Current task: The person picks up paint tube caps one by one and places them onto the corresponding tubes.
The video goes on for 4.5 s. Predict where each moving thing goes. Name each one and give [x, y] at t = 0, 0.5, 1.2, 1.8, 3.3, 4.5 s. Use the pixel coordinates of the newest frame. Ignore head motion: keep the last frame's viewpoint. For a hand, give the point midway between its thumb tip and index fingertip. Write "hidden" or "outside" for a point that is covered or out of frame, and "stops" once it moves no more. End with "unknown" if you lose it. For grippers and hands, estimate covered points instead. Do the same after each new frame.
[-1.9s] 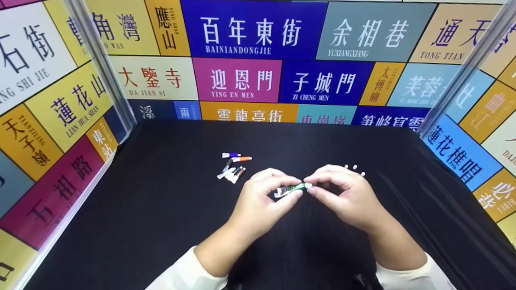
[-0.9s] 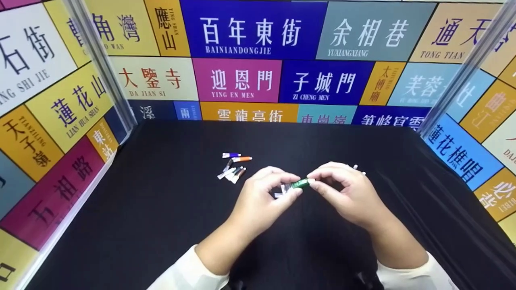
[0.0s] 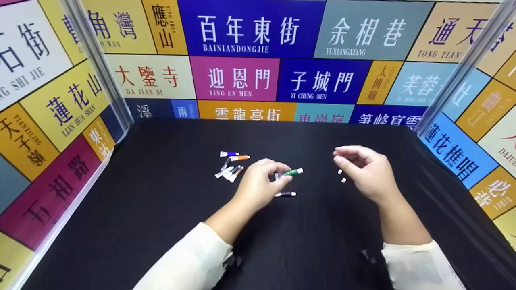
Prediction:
green paint tube: [289, 173] [284, 176] [285, 181] [286, 185] [282, 187] [282, 187]
small white tube cap: [300, 171] [293, 174] [292, 181] [292, 185] stops
left hand: [295, 172] [290, 174] [289, 179] [289, 183] [280, 176] [244, 173]
right hand: [340, 152] [364, 150] [368, 159] [365, 165] stops

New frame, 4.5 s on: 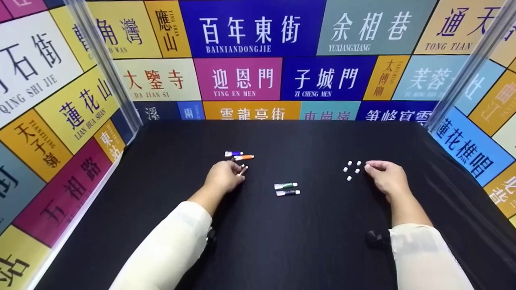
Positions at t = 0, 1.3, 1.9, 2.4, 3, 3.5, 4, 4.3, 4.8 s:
brown paint tube: [243, 171] [244, 173] [248, 167] [255, 160] [266, 154] [271, 153] [276, 153] [277, 152] [282, 154]
small white tube cap: [367, 166] [352, 149] [342, 147] [331, 148] [321, 141] [320, 142] [320, 144] stops
left hand: [248, 172] [251, 171] [254, 167] [262, 158] [274, 152] [279, 151] [284, 149] [285, 148] [290, 149]
right hand: [369, 161] [355, 145] [344, 143] [334, 143] [325, 138] [323, 139] [325, 141] [325, 141] [324, 145]

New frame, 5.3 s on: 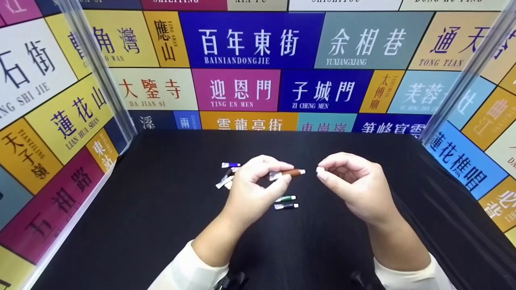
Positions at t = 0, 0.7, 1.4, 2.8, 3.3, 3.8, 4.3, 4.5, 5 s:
brown paint tube: [289, 173] [293, 177] [294, 178] [295, 178] [296, 182] [297, 183] [296, 180] stops
small white tube cap: [319, 170] [313, 175] stops
left hand: [296, 169] [301, 174] [303, 176] [304, 175] [306, 178] [306, 178] [305, 177] stops
right hand: [325, 167] [318, 175] stops

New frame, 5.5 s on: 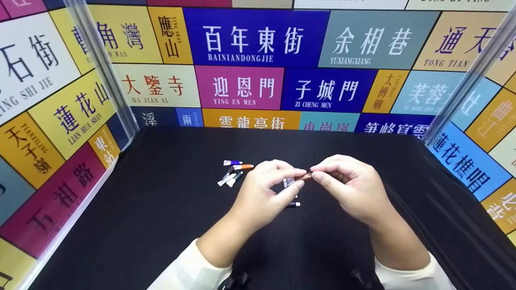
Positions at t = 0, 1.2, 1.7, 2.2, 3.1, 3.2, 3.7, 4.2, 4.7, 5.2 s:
brown paint tube: [298, 179] [297, 172] [286, 175] [283, 182] [283, 187] stops
small white tube cap: [311, 175] [310, 169] [296, 172] [291, 180] [289, 186] stops
left hand: [310, 174] [301, 170] [290, 173] [285, 181] [284, 185] [284, 185] [285, 183] [274, 177] [257, 167] [243, 165]
right hand: [318, 171] [319, 162] [336, 151] [347, 149] [363, 160] [364, 161] [365, 167] [361, 174] [359, 178] [359, 180]

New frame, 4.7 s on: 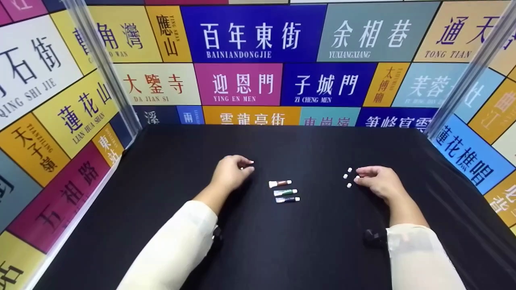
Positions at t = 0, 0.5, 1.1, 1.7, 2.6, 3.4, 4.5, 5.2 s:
white paint tube: hidden hidden hidden [228, 172] [229, 168] [239, 161] [268, 162] [285, 166]
small white tube cap: [357, 178] [357, 178] [357, 179] [356, 178] [355, 175] [346, 164] [329, 156] [324, 158]
left hand: [257, 163] [243, 162] [235, 167] [232, 171] [234, 166] [249, 158] [276, 157] [295, 161]
right hand: [359, 173] [359, 174] [359, 175] [359, 175] [358, 171] [349, 160] [333, 152] [329, 155]

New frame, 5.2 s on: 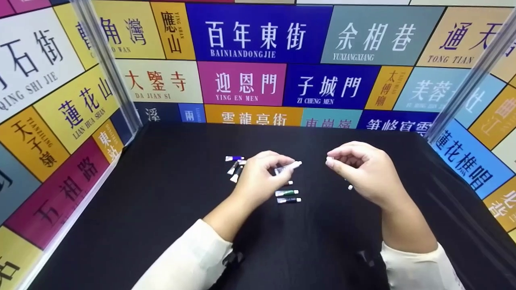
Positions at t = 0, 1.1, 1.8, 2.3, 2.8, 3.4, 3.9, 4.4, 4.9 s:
white paint tube: [289, 167] [295, 175] [292, 175] [293, 178] stops
small white tube cap: [329, 160] [321, 169] [315, 170] [311, 174] stops
left hand: [299, 162] [307, 169] [303, 169] [306, 172] stops
right hand: [333, 157] [325, 167] [319, 169] [316, 172] [314, 172] [316, 175] [318, 167] [313, 172] [314, 172]

